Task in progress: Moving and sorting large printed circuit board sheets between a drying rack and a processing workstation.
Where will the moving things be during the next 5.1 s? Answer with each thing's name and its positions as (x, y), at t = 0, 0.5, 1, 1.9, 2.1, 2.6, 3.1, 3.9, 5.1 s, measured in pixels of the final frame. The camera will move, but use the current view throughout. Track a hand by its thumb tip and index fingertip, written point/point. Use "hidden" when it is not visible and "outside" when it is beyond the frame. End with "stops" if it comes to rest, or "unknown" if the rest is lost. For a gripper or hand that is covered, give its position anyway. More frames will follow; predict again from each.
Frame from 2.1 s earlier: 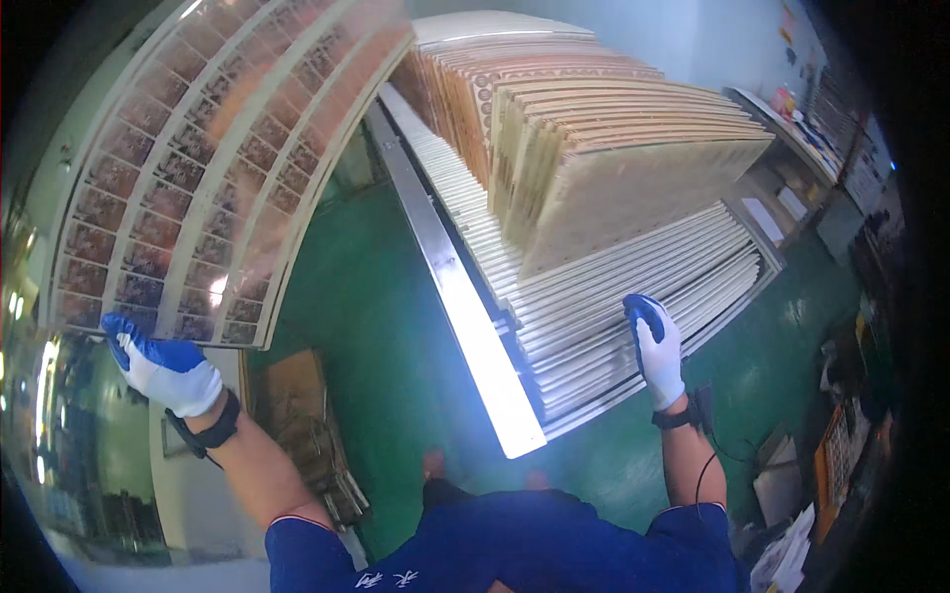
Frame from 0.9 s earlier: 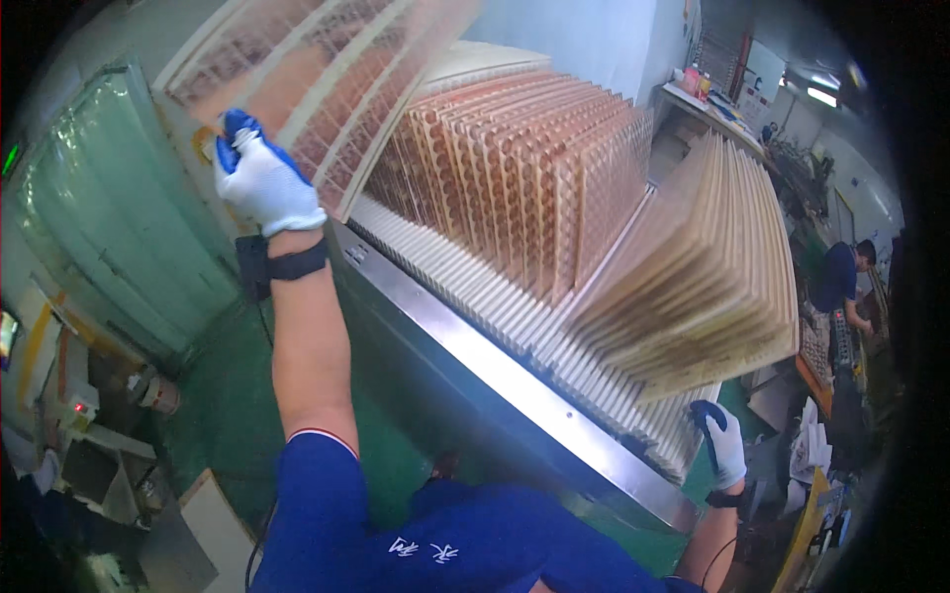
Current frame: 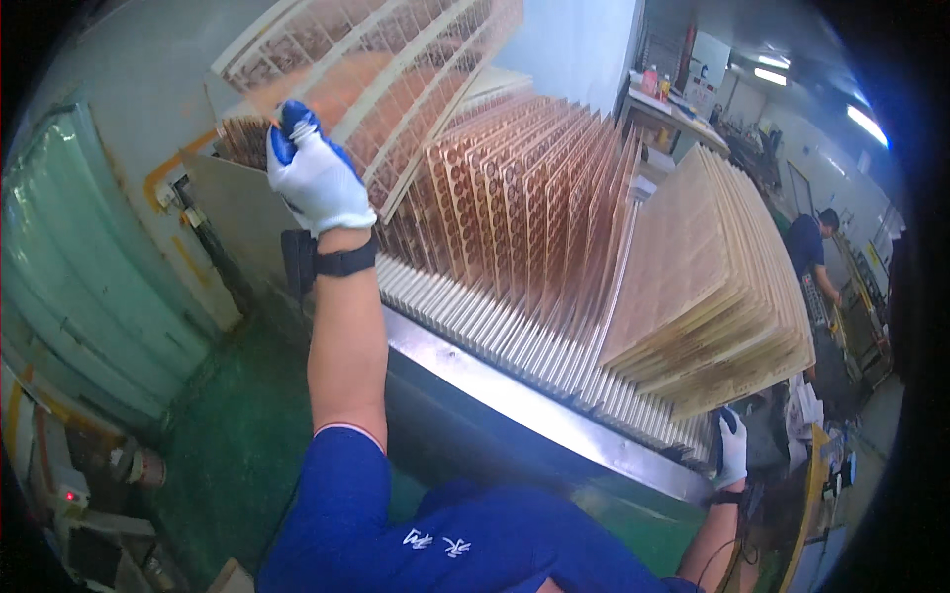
copper circuit sheet with rectangular pattern: (378, 74) (403, 131) (415, 140) (430, 141) (441, 136) (459, 134) hidden hidden hidden
stack of large beige circuit boards: (710, 289) (710, 289) (710, 289) (710, 289) (710, 289) (710, 289) (710, 289) (716, 279) (669, 272)
left hand: (292, 106)/(308, 114) (366, 148)/(382, 167) (402, 179)/(415, 192) (417, 182)/(425, 189) (419, 183)/(424, 194) (423, 200)/(425, 200) (452, 247)/(435, 221) (731, 365)/(752, 345) (695, 300)/(664, 257)
right hand: (721, 420)/(721, 409) (724, 418)/(723, 409) (726, 420)/(726, 410) (724, 425)/(726, 414) (720, 426)/(723, 414) (714, 428)/(718, 414) (716, 442)/(718, 426) (709, 483)/(711, 462) (700, 484)/(702, 462)

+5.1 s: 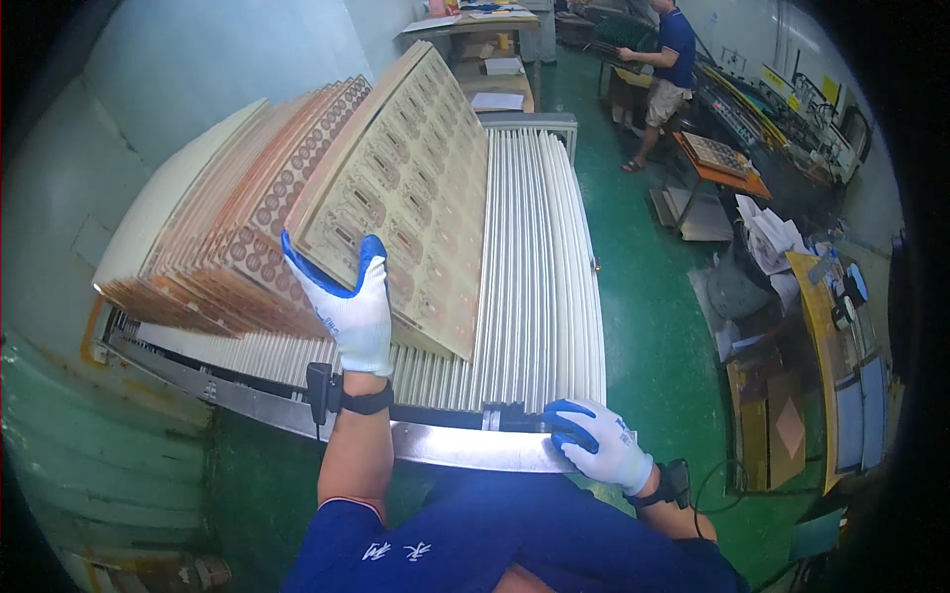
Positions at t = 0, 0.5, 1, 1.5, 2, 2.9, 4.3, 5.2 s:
stack of large beige circuit boards: (404, 208) (403, 201) (411, 196) (408, 209) (382, 186) (292, 347) (346, 312) (338, 291)
left hand: (371, 246)/(292, 232) (359, 245)/(327, 232) (357, 241)/(331, 232) (353, 228)/(340, 216) (311, 188)/(304, 176) (194, 564)/(177, 551) (227, 501)/(228, 500) (215, 503)/(218, 505)
right hand: (564, 446)/(557, 416) (564, 443)/(560, 414) (561, 442)/(560, 414) (567, 440)/(562, 411) (572, 438)/(568, 410) (444, 195)/(434, 160) (509, 214)/(497, 219) (501, 213)/(491, 222)

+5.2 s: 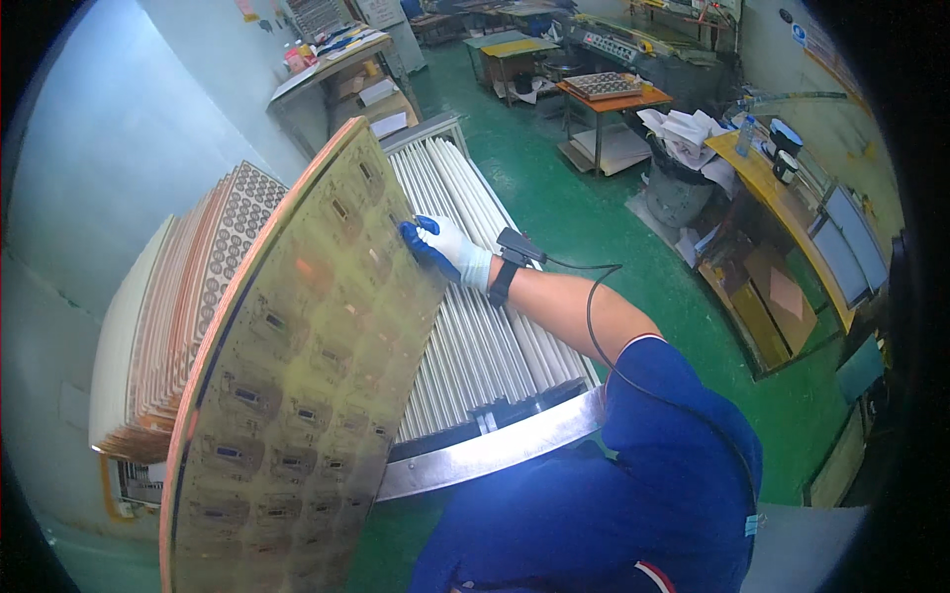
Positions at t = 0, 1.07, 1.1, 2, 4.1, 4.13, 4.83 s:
stack of large beige circuit boards: (297, 363) (257, 383) (263, 374) (272, 368) (598, 182) (602, 186) (627, 290)
left hand: outside outside outside outside (429, 583)/(363, 546) (441, 567)/(376, 525) (519, 366)/(519, 347)
right hand: (405, 227)/(402, 240) (446, 338)/(439, 378) (443, 348)/(434, 393) (411, 375)/(377, 411) (688, 254)/(661, 237) (690, 243)/(657, 234) (676, 285)/(647, 280)

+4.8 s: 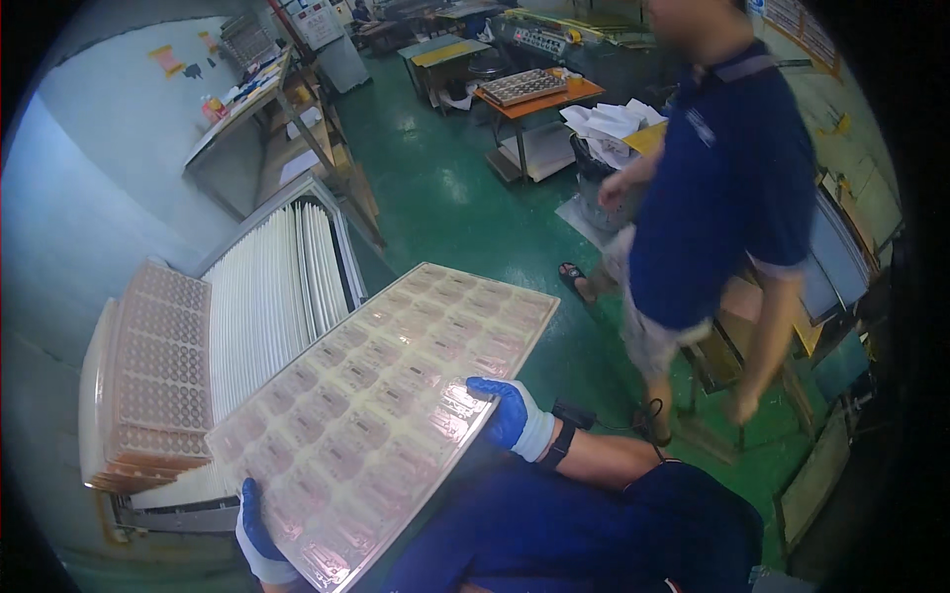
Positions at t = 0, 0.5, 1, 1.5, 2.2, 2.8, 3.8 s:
stack of large beige circuit boards: (386, 408) (377, 407) (459, 310) (488, 228) (481, 181) (479, 149) (473, 141)
left hand: (248, 487)/(271, 464) (250, 460)/(270, 439) (339, 342)/(358, 335) (393, 238)/(405, 238) (409, 181)/(421, 186) (417, 161)/(426, 165) (420, 149)/(430, 154)
right hand: (475, 384)/(450, 373) (471, 382)/(450, 370) (534, 295)/(511, 293) (544, 223)/(525, 224) (526, 179)/(515, 185) (519, 138)/(509, 144) (507, 133)/(501, 141)

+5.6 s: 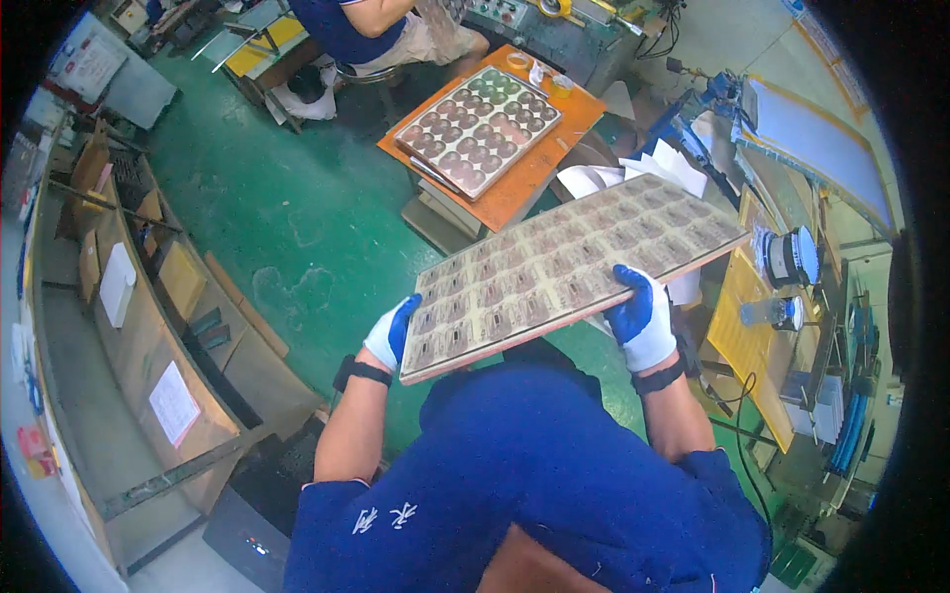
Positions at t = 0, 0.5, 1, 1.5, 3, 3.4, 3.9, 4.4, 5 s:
stack of large beige circuit boards: (557, 274) (564, 269) (556, 267) (584, 250) (588, 240) (592, 239) (549, 212) (505, 205) (501, 219)
stack of copper boards with round patterns: (478, 130) (478, 130) (439, 163) (455, 152) (450, 149) (459, 138) (476, 142) (480, 167) (468, 180)
left hand: (417, 297)/(439, 298) (411, 267)/(426, 269) (420, 234)/(427, 243) (436, 218)/(446, 221) (418, 200)/(431, 195) (415, 205)/(430, 201) (429, 211)/(441, 206) (436, 236)/(444, 231) (450, 255)/(455, 252)
right hand: (624, 269)/(617, 261) (605, 294)/(601, 273) (606, 295)/(609, 287) (624, 280)/(628, 267) (627, 275)/(625, 257) (621, 270)/(626, 254) (595, 229)/(586, 211) (551, 211)/(543, 199) (539, 205)/(529, 203)

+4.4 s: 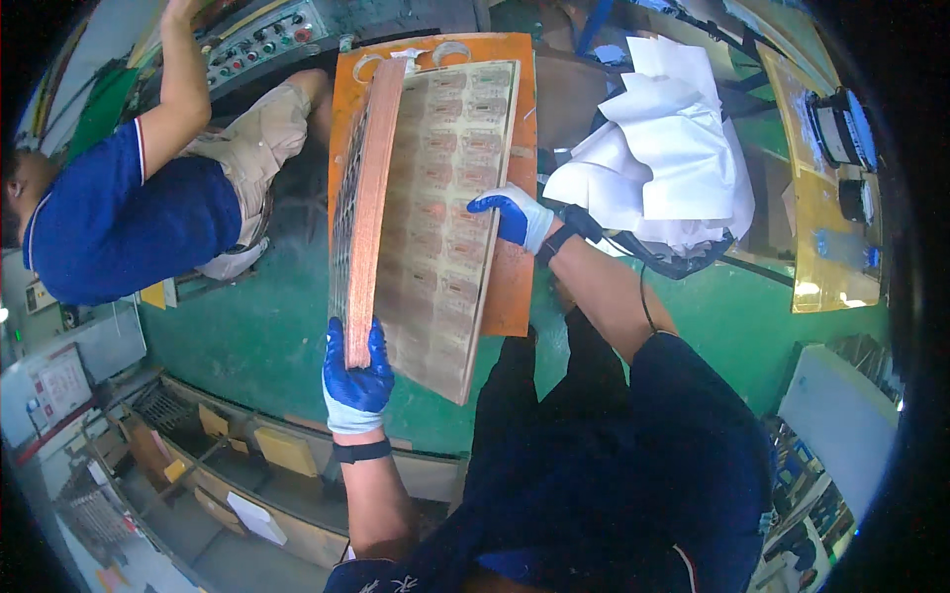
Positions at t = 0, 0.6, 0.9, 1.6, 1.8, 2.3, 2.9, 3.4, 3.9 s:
stack of large beige circuit boards: (438, 222) (461, 229) (452, 232) (467, 225) (460, 229) (465, 239) (430, 243) stops
stack of copper boards with round patterns: (368, 208) (377, 213) (356, 227) (377, 206) (388, 222) (391, 225) (401, 197) (386, 219) (407, 235)
left hand: (333, 333)/(347, 316) (397, 320)/(408, 309) (409, 333)/(425, 343) (394, 313)/(401, 328) (306, 226)/(301, 229) (322, 200)/(322, 214) (314, 219)/(315, 219) (342, 289)/(325, 301) (327, 346)/(331, 349)
right hand: (476, 204)/(461, 194) (480, 194)/(472, 197) (464, 197)/(455, 199) (483, 199)/(475, 199) (482, 196)/(473, 198) (496, 203)/(487, 207) (480, 193)/(474, 197) (479, 170)/(470, 185) (474, 159)/(468, 173)

